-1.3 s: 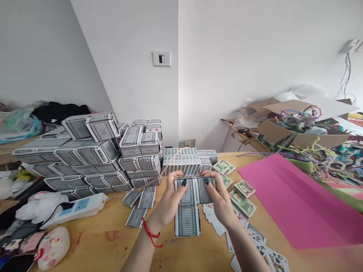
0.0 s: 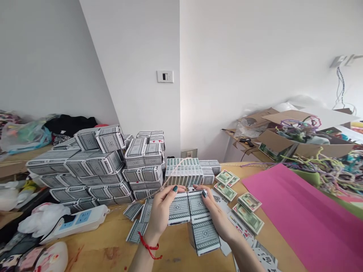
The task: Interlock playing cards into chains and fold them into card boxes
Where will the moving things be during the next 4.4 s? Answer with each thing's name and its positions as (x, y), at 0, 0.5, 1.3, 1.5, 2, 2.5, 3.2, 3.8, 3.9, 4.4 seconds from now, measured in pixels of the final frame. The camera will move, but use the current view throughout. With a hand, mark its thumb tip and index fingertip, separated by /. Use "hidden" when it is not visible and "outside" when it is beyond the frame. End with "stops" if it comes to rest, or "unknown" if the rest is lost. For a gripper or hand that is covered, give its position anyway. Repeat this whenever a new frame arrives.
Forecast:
L-shaped playing card box: (196, 215) (194, 217) (193, 230) (193, 230) (189, 225) (186, 220) (187, 218) (182, 219) (184, 221) (185, 221)
left hand: (177, 189)/(186, 189) (177, 189)/(185, 192) (179, 228)/(178, 198) (171, 232)/(177, 213) (182, 257)/(171, 219) (171, 223)/(170, 206) (175, 216)/(176, 214) (162, 211)/(161, 208) stops
right hand: (205, 195)/(197, 188) (203, 196)/(195, 190) (193, 212)/(191, 213) (194, 210)/(192, 213) (206, 204)/(205, 205) (194, 213)/(198, 195) (194, 214)/(198, 197) (197, 207)/(202, 192) (198, 207)/(202, 193) (197, 209)/(198, 201)

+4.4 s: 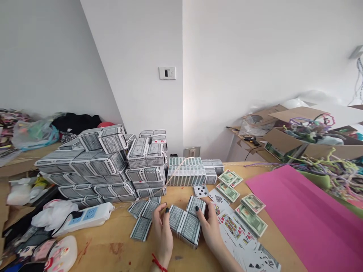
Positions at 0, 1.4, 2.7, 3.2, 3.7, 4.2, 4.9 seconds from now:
left hand: (165, 212)/(165, 207) (173, 217)/(170, 201) (187, 246)/(190, 218) (185, 232)/(182, 204) (173, 211)/(174, 197) (170, 222)/(171, 217) (175, 213)/(174, 200)
right hand: (199, 209)/(200, 201) (197, 221)/(196, 215) (203, 214)/(197, 215) (208, 217)/(201, 209) (200, 218)/(194, 215) (209, 213)/(200, 215) (207, 209)/(205, 196)

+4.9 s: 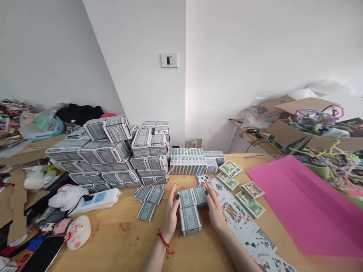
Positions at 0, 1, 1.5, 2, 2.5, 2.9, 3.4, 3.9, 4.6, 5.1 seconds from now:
L-shaped playing card box: (191, 208) (187, 217) (187, 216) (185, 225) (189, 213) (193, 218) (192, 223) (193, 211) (193, 213) (192, 223)
left hand: (177, 198)/(176, 187) (183, 203)/(183, 199) unknown
right hand: (207, 195)/(206, 183) (197, 203)/(196, 198) (201, 216)/(200, 189) (208, 195)/(197, 198) (209, 199)/(205, 198) (214, 195)/(203, 193) (203, 200)/(197, 205) (213, 199)/(205, 195) (206, 199)/(201, 194) (204, 200)/(200, 197)

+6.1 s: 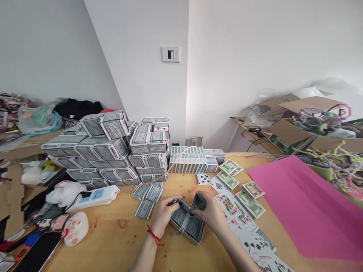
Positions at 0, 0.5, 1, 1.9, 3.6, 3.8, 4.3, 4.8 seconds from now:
L-shaped playing card box: (190, 219) (189, 220) (191, 216) (191, 205) (193, 213) (193, 225) (188, 217) (188, 217)
folded playing card piece: (141, 190) (141, 190) (141, 190) (141, 190) (167, 197) (166, 197) (174, 190) (181, 181)
red face playing card: hidden hidden hidden hidden (208, 197) (203, 209) (199, 184) (193, 180)
left hand: (179, 205)/(183, 198) (179, 202)/(185, 200) (174, 200)/(183, 197) (175, 202)/(178, 189) (169, 199)/(166, 191) (168, 198)/(166, 190) (175, 192)/(172, 179) (185, 187)/(180, 174)
right hand: (195, 210)/(195, 194) (196, 209)/(194, 195) (207, 188)/(198, 187) (209, 189)/(200, 186) (211, 189)/(206, 192) (205, 201)/(202, 205) (205, 185)/(206, 185) (196, 183)/(195, 183)

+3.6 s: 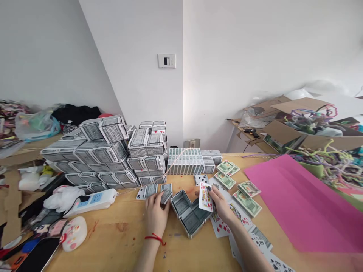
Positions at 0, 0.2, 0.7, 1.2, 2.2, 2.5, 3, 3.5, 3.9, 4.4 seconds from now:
L-shaped playing card box: (191, 214) (191, 224) (187, 211) stops
folded playing card piece: (166, 198) (165, 198) (172, 191) (179, 183) stops
red face playing card: (205, 197) (201, 209) (196, 185) (191, 181) (197, 182) (196, 184) (195, 185) (197, 184) (193, 189) (194, 191)
left hand: (168, 200)/(164, 193) (167, 200)/(164, 192) (174, 194)/(171, 181) (184, 188)/(179, 176) (183, 183)/(182, 181) stops
right hand: (209, 189)/(203, 192) (202, 201)/(200, 205) (202, 185)/(203, 186) (194, 184)/(193, 184) (205, 182)/(200, 178) (200, 184)/(199, 180) (201, 184)/(199, 182) (203, 183)/(201, 180) (199, 187)/(195, 185) (197, 188)/(195, 187)

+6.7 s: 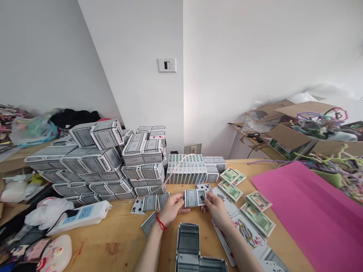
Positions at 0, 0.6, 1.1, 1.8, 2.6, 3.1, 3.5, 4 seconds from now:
folded playing card piece: (191, 198) (192, 199) (193, 196) (194, 199) (200, 195) (200, 195) (200, 197) (199, 200)
folded playing card piece: (150, 202) (150, 202) (150, 200) (176, 198) (176, 194) (177, 194) (179, 200) (179, 203)
red face playing card: (200, 197) (200, 198) (201, 196) (196, 198) (187, 190) (187, 191) (190, 197) (190, 201)
left hand: (188, 200)/(192, 195) (189, 203)/(196, 198) (152, 204)/(148, 206) (177, 201)/(175, 206) (178, 194)/(177, 184) (179, 194)/(178, 188) (182, 198)/(183, 195) (178, 203)/(182, 201)
right hand: (201, 197)/(200, 199) (200, 198)/(200, 201) (202, 195)/(202, 198) (198, 201)/(197, 191) (205, 194)/(204, 197) stops

